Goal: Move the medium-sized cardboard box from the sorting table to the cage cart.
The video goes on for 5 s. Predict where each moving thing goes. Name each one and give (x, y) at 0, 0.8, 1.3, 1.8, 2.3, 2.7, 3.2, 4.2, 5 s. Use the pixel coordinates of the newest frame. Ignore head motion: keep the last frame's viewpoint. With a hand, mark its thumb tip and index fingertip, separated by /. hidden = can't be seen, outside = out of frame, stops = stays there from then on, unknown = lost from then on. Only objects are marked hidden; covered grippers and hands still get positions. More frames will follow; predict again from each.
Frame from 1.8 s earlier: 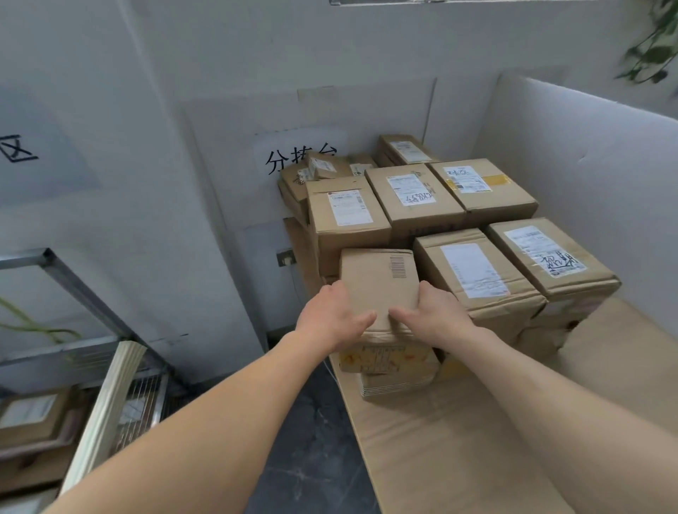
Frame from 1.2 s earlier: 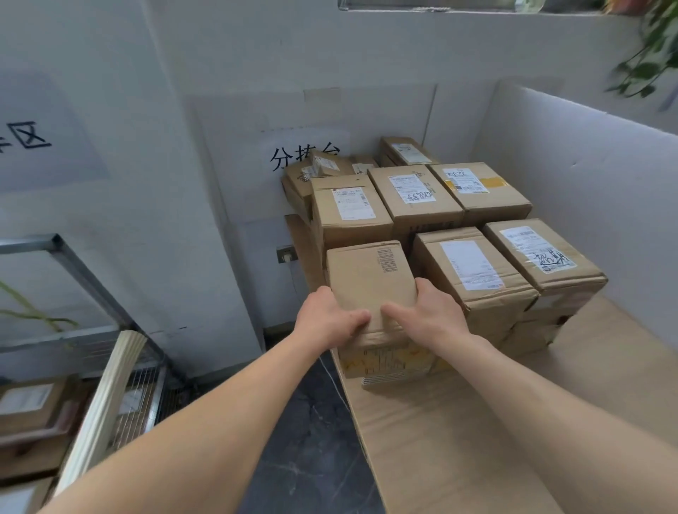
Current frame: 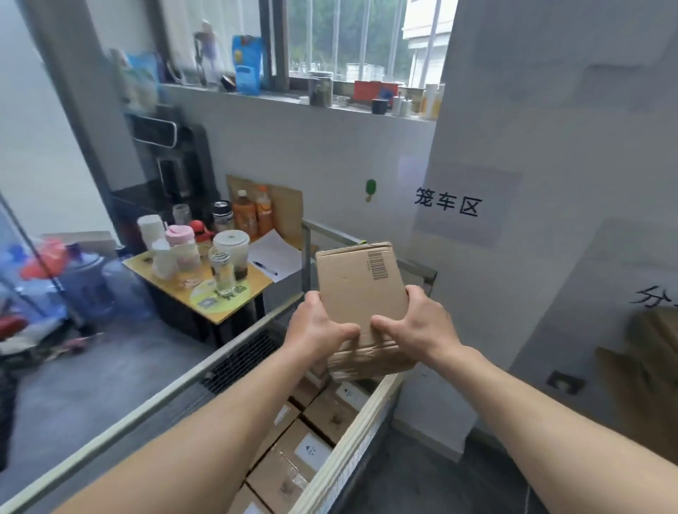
cardboard box with printed barcode: (362, 297) (279, 302) (255, 316) (276, 354) (281, 371) (282, 375) (279, 359) hidden (286, 382)
left hand: (361, 327)/(327, 297) (286, 332)/(253, 325) (266, 340)/(239, 335) (283, 376)/(261, 375) (291, 392)/(271, 388) (291, 396)/(273, 391) (284, 382)/(266, 372) (401, 340)/(379, 300) (661, 511)/(601, 407)
right hand: (370, 317)/(396, 296) (290, 318)/(303, 301) (270, 328)/(283, 315) (286, 358)/(295, 349) (290, 374)/(297, 363) (296, 383)/(295, 363) (292, 369)/(294, 357) (422, 336)/(441, 322) outside

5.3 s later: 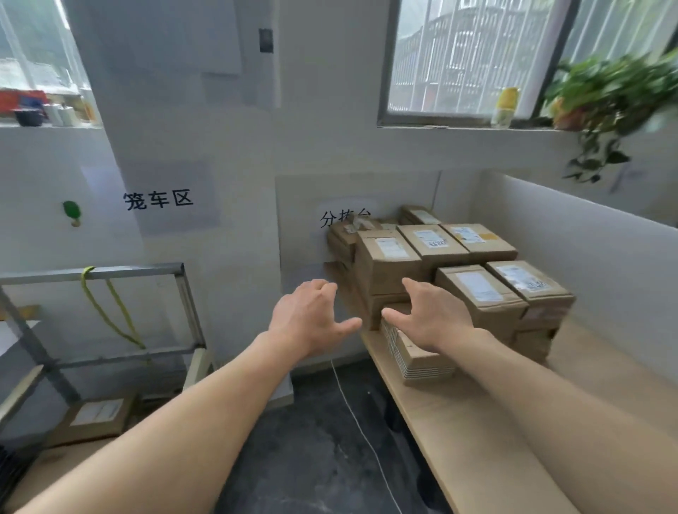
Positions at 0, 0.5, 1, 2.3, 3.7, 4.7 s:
cardboard box with pale white label: (481, 295) (481, 295) (485, 288) (395, 303) outside outside
left hand: (361, 314)/(335, 282) (468, 302)/(441, 279) (486, 301)/(461, 293) (394, 319)/(364, 308) outside outside
right hand: (384, 304)/(403, 284) (481, 297)/(494, 288) (494, 294)/(506, 293) (404, 304)/(422, 299) outside outside

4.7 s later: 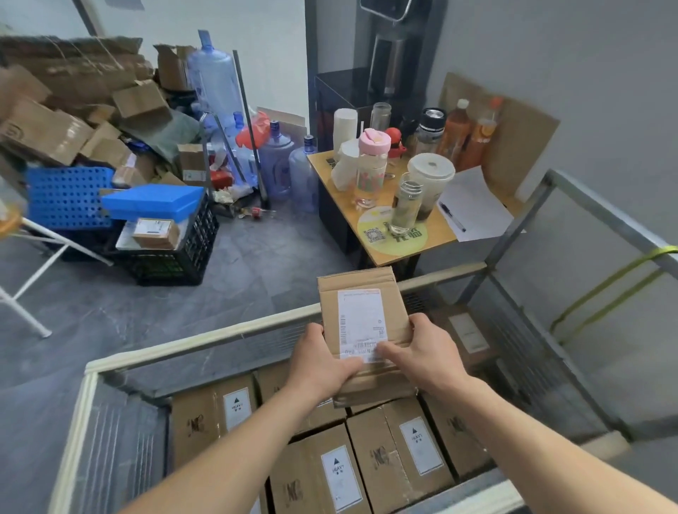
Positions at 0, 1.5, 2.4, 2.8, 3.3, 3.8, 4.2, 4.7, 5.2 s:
cardboard box with pale white label: (364, 326) (376, 358) (381, 377) stops
left hand: (365, 361)/(334, 336) (376, 385)/(365, 363) (414, 341)/(397, 307) (582, 383)/(536, 314) outside unknown
right hand: (375, 344)/(398, 326) (393, 372)/(395, 364) (441, 339)/(461, 318) (609, 384)/(642, 361) outside unknown

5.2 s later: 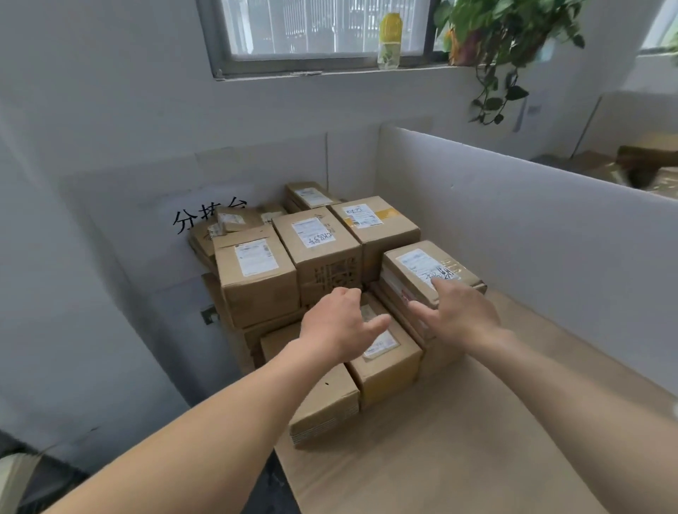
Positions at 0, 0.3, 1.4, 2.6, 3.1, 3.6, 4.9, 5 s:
cardboard box with handwritten label: (429, 276) (427, 276) (393, 294) outside hidden hidden outside outside
left hand: (392, 311)/(362, 284) (433, 298)/(407, 288) (399, 296)/(365, 296) outside unknown
right hand: (408, 298)/(429, 291) (438, 284)/(456, 275) (408, 293)/(423, 288) outside unknown

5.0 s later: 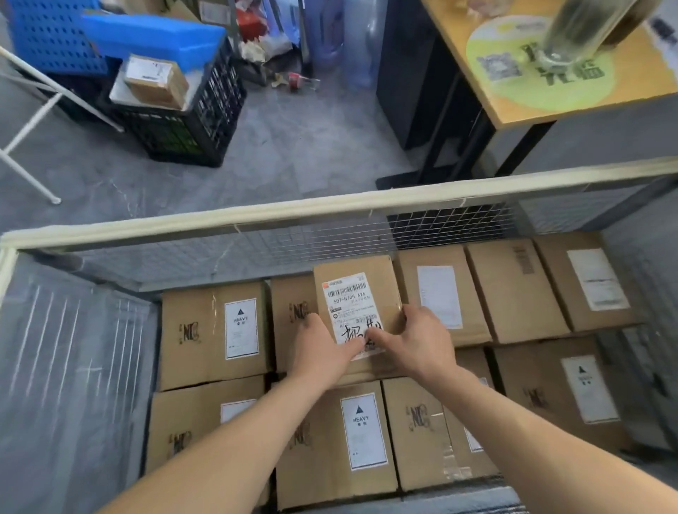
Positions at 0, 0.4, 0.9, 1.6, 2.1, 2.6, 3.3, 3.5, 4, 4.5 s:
cardboard box with handwritten label: (359, 311) (370, 301) (367, 298) (376, 320) stops
left hand: (363, 336)/(326, 325) (368, 324)/(341, 309) (360, 325)/(329, 300) (476, 346)/(431, 222) unknown
right hand: (366, 328)/(394, 329) (380, 317)/(403, 307) (383, 318)/(396, 307) (558, 347)/(612, 303) unknown

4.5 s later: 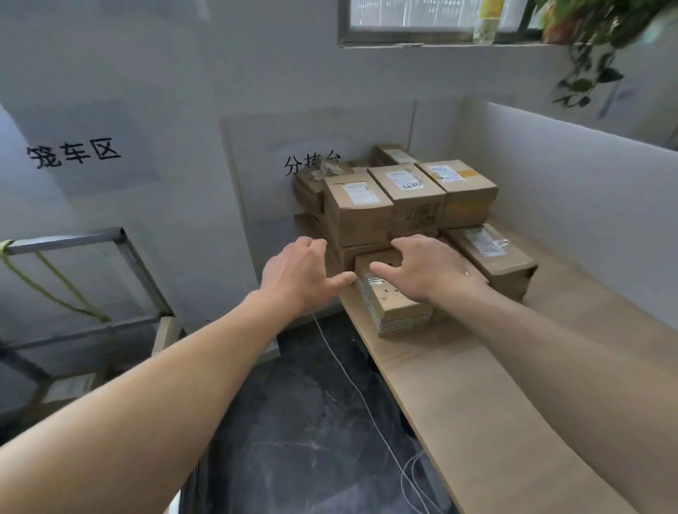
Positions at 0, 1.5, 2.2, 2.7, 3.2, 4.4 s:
cardboard box with striped tape: (392, 295) (389, 285) (380, 333) (284, 364) (22, 437) outside
left hand: (356, 269)/(325, 241) (389, 309)/(371, 299) (383, 356)/(356, 342) (289, 400)/(252, 383) (32, 490)/outside outside
right hand: (370, 259)/(393, 239) (394, 307)/(409, 297) (388, 350)/(410, 337) (289, 395)/(315, 362) (36, 480)/(81, 422) outside

